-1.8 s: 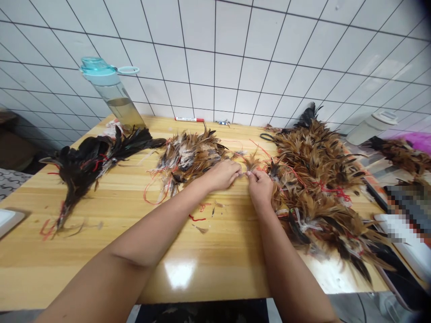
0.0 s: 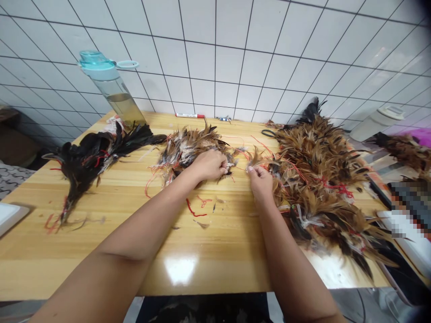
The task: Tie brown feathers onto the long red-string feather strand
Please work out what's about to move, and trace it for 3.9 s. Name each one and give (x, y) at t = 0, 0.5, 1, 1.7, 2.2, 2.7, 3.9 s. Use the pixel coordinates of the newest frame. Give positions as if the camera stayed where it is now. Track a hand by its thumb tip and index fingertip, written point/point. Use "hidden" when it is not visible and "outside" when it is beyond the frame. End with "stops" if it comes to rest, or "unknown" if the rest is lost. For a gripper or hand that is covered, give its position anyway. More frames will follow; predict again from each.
small bunch of brown feathers: (255, 161) (247, 162) (244, 163) (254, 161) (251, 161) stops
left hand: (226, 170)/(223, 169) (228, 165)/(231, 166) (236, 167)/(235, 170) (228, 157)/(228, 159) (235, 165)/(232, 166) (239, 167)/(238, 167) (246, 170)/(247, 170)
right hand: (250, 166)/(248, 173) (244, 169)/(243, 175) (240, 171)/(242, 178) (249, 167)/(248, 172) (246, 167)/(245, 173) (246, 170)/(249, 178) (247, 173)/(243, 176)

